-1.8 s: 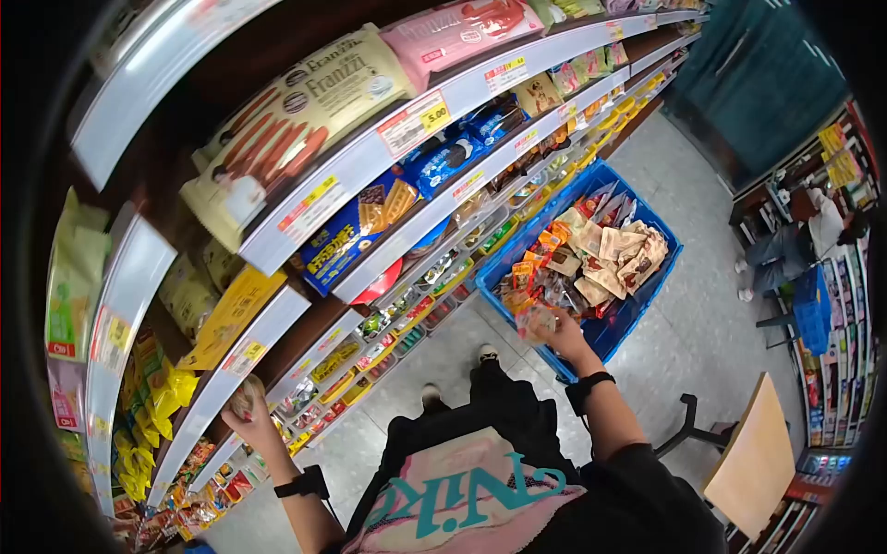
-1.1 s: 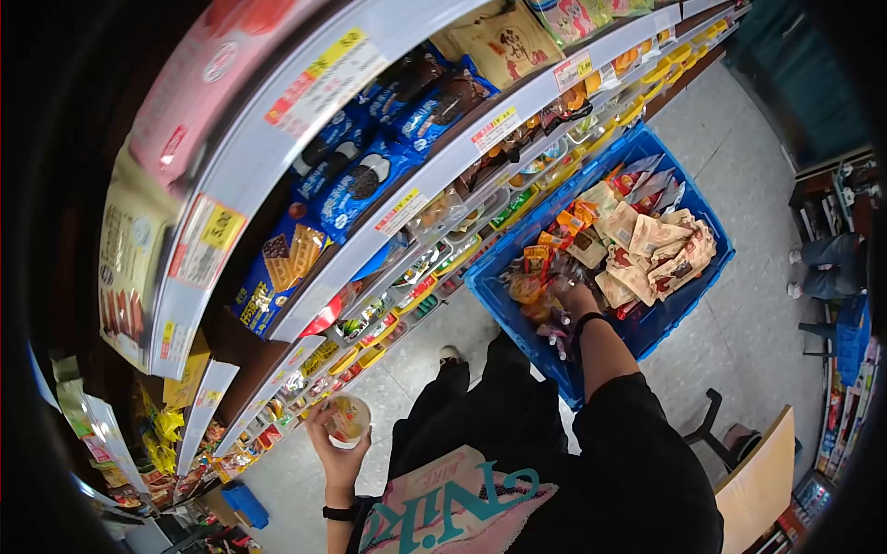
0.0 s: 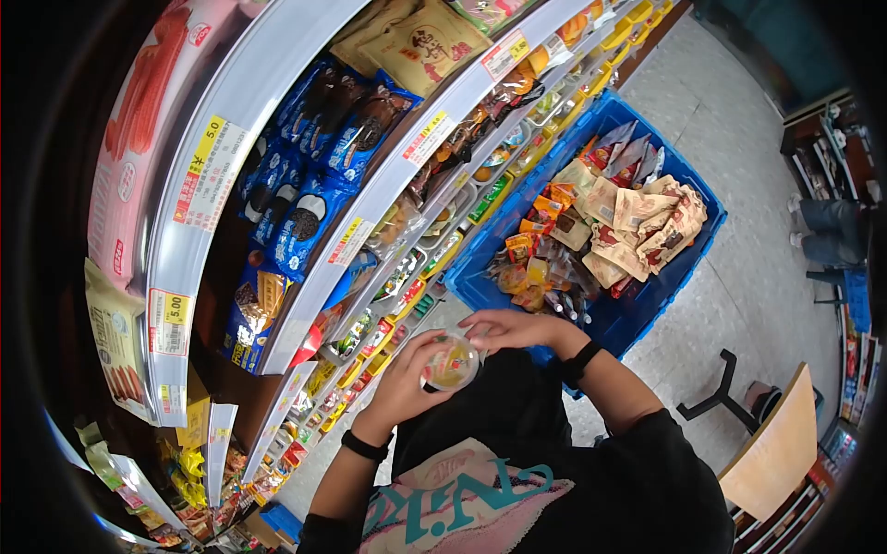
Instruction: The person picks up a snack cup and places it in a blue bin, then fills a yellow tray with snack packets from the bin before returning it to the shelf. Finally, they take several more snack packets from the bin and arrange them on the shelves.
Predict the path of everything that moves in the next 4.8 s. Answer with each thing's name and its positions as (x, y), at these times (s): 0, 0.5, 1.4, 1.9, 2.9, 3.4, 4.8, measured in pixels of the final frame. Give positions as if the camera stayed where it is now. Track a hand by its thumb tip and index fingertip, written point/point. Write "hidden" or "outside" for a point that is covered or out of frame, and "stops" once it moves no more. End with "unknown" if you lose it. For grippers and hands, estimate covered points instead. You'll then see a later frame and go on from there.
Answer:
clear jelly snack cup: (450, 363) (550, 274) (556, 288) hidden hidden hidden hidden
left hand: (453, 388)/(450, 344) (448, 377)/(442, 341) (408, 391)/(404, 370) (328, 418)/(325, 408) (245, 443)/(230, 449) (246, 443)/(233, 448) (427, 445)/(394, 435)
right hand: (474, 340)/(463, 333) (546, 278)/(560, 265) (552, 291)/(561, 288) (518, 310)/(520, 305) (517, 435)/(515, 439) (507, 429)/(511, 430) (626, 456)/(622, 455)

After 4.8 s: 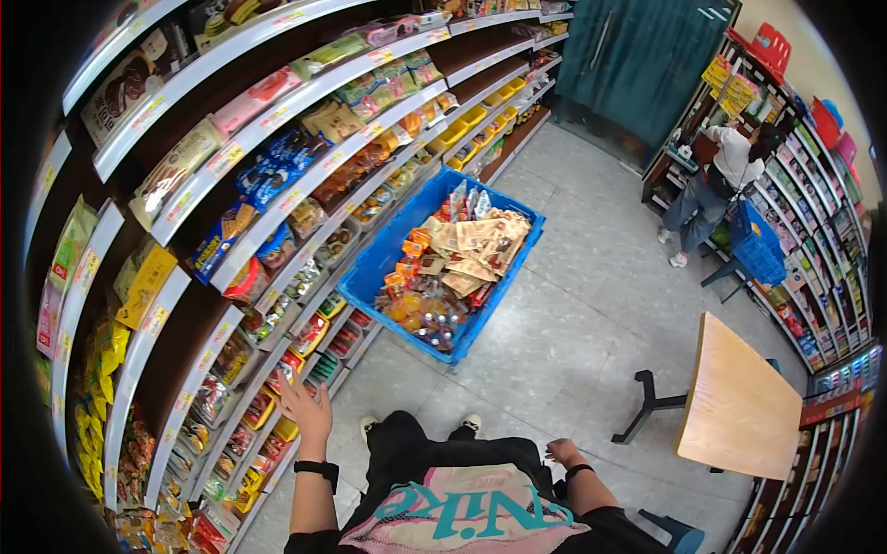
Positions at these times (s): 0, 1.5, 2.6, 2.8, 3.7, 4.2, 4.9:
beige and red snack packet: hidden (493, 243) (595, 166) (583, 156) (529, 135) (527, 115) (514, 106)
left hand: (320, 390)/(292, 372) (503, 247)/(491, 235) (596, 159)/(588, 158) (589, 162)/(581, 162) (532, 138)/(527, 142) (529, 116)/(522, 116) (516, 104)/(508, 108)
right hand: (547, 447)/(544, 451) (625, 358)/(622, 363) (600, 169)/(594, 172) (589, 157)/(584, 160) (565, 126)/(564, 129) (550, 116)/(549, 118) (514, 95)/(512, 99)

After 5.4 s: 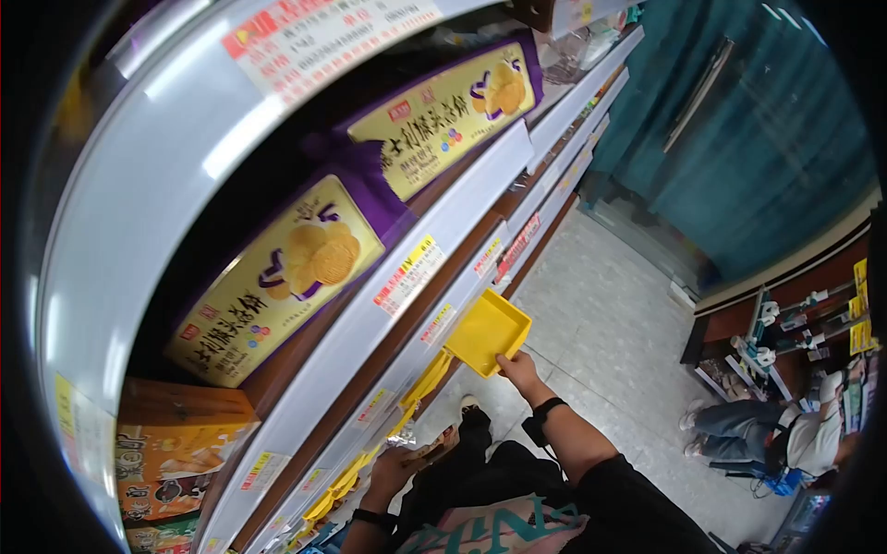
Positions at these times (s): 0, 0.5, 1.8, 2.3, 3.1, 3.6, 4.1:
yellow plastic tray: (488, 332) (546, 420) outside outside outside outside outside
beige and red snack packet: (432, 449) (480, 450) outside outside outside outside outside
left hand: (425, 463)/(411, 456) (467, 463)/(460, 457) outside outside outside outside outside
right hand: (496, 354)/(497, 358) (567, 451)/(568, 444) outside outside outside unknown

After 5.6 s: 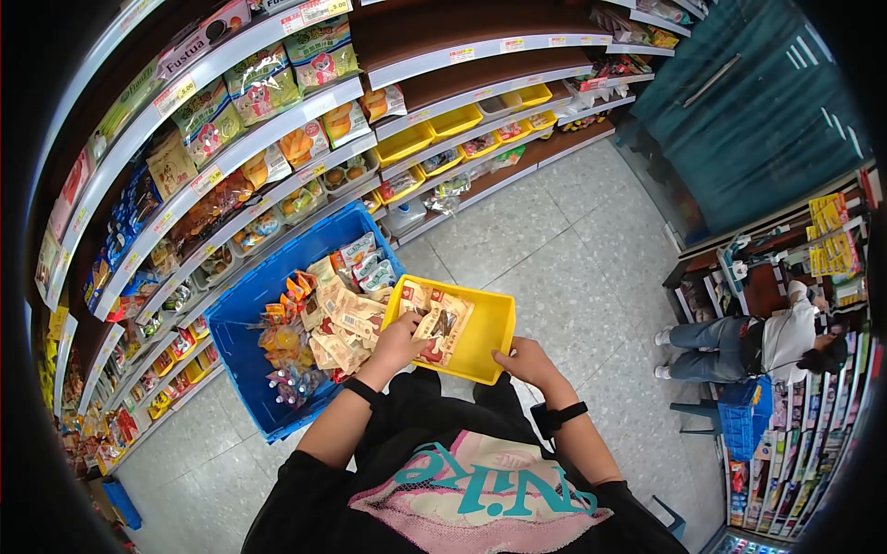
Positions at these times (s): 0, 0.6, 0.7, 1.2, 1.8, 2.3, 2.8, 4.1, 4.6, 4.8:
yellow plastic tray: (449, 330) (469, 344) (470, 344) (469, 345) (467, 345) (455, 346) (445, 353) (471, 352) stops
beige and red snack packet: (410, 305) (427, 334) (428, 334) (427, 332) (420, 311) (415, 325) (400, 339) (431, 337) stops
beige and red snack packet: (441, 327) (460, 344) (461, 344) (459, 344) (450, 339) (443, 334) (425, 333) (457, 349) stops
beige and red snack packet: hidden hidden hidden (355, 325) (449, 351) (478, 356) (470, 357) (489, 363) stops
beige and red snack packet: hidden hidden hidden hidden hidden hidden hidden (341, 316) (323, 323) (316, 317)
left hand: (432, 344)/(421, 326) (379, 318)/(375, 304) (371, 324)/(377, 302) (355, 334)/(356, 320) (423, 354)/(438, 355) (443, 357)/(459, 352) (460, 380)/(468, 342) (360, 344)/(354, 300) (333, 327)/(323, 301) (317, 333)/(311, 314)
right hand: (494, 355)/(500, 353) (517, 366)/(522, 364) (517, 367)/(522, 366) (515, 369)/(520, 367) (505, 366)/(510, 363) (501, 370)/(507, 367) (494, 374)/(500, 370) (516, 381)/(521, 379) (515, 378)/(520, 376) (512, 374)/(518, 372)

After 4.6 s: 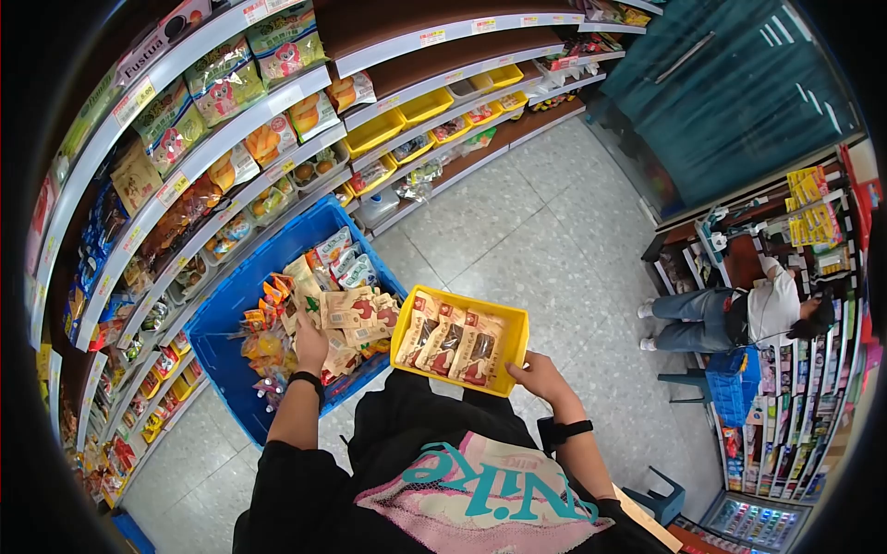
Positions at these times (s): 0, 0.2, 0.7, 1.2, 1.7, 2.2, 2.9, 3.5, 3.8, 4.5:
yellow plastic tray: (460, 341) (456, 338) (446, 334) (440, 333) (442, 336) stops
beige and red snack packet: (417, 330) (412, 328) (404, 325) (395, 322) (397, 320) (407, 334) (405, 335) hidden hidden hidden
beige and red snack packet: (443, 339) (439, 337) (432, 335) (424, 318) (425, 314) (435, 342) (434, 342) hidden hidden hidden
beige and red snack packet: (478, 350) (474, 348) (465, 338) hidden hidden hidden hidden hidden hidden hidden
beige and red snack packet: (305, 325) (296, 320) (394, 313) (466, 340) (466, 341) (474, 348) (474, 347) (467, 345) stops
beige and red snack packet: (349, 307) (349, 307) (349, 307) (349, 307) (349, 307) (353, 307) (332, 288) (417, 337) stops
left hand: (316, 329)/(303, 303) (300, 337)/(292, 318) (381, 331)/(381, 325) (456, 357)/(458, 346) (460, 356)/(454, 332) (349, 328)/(349, 302) (324, 297)/(327, 301) (406, 327)/(408, 331) (415, 342)/(406, 315) (412, 348)/(402, 316)
right hand: (508, 365)/(512, 362) (505, 362)/(510, 359) (493, 352)/(497, 348) (488, 355)/(495, 352) (489, 360)/(495, 354) (501, 363)/(505, 359) (500, 361)/(504, 355) (493, 359)/(498, 353) stops

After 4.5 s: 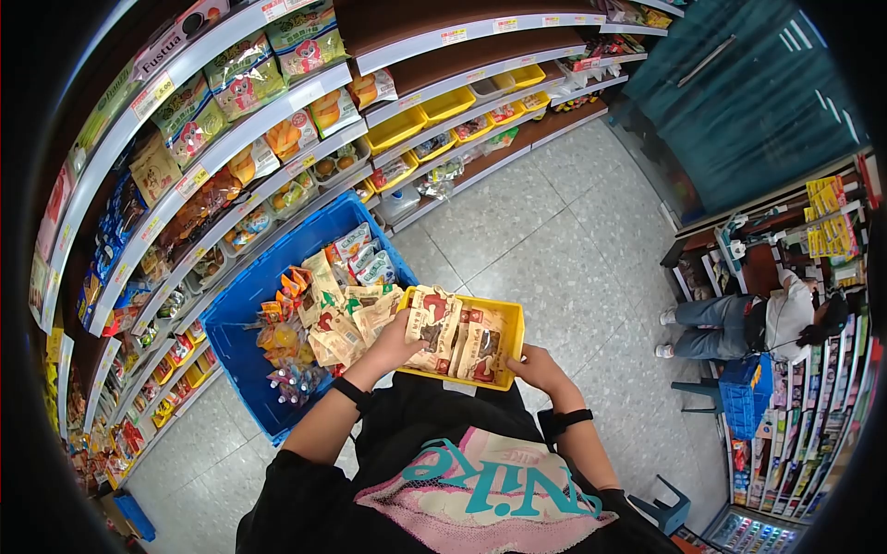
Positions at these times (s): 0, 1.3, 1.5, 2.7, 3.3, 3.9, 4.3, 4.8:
beige and red snack packet: (480, 345) (492, 352) (493, 353) (504, 345) (503, 350) stops
beige and red snack packet: (432, 330) (442, 339) (443, 339) (437, 310) (431, 308) (437, 337) stops
beige and red snack packet: (376, 317) (389, 312) (384, 317) (480, 354) (475, 345) stops
left hand: (426, 346)/(419, 313) (387, 338)/(379, 293) (387, 333)/(375, 298) (453, 352)/(476, 358) (449, 345)/(466, 351) (387, 309)/(385, 297) (342, 353)/(353, 325) (351, 352)/(355, 329)

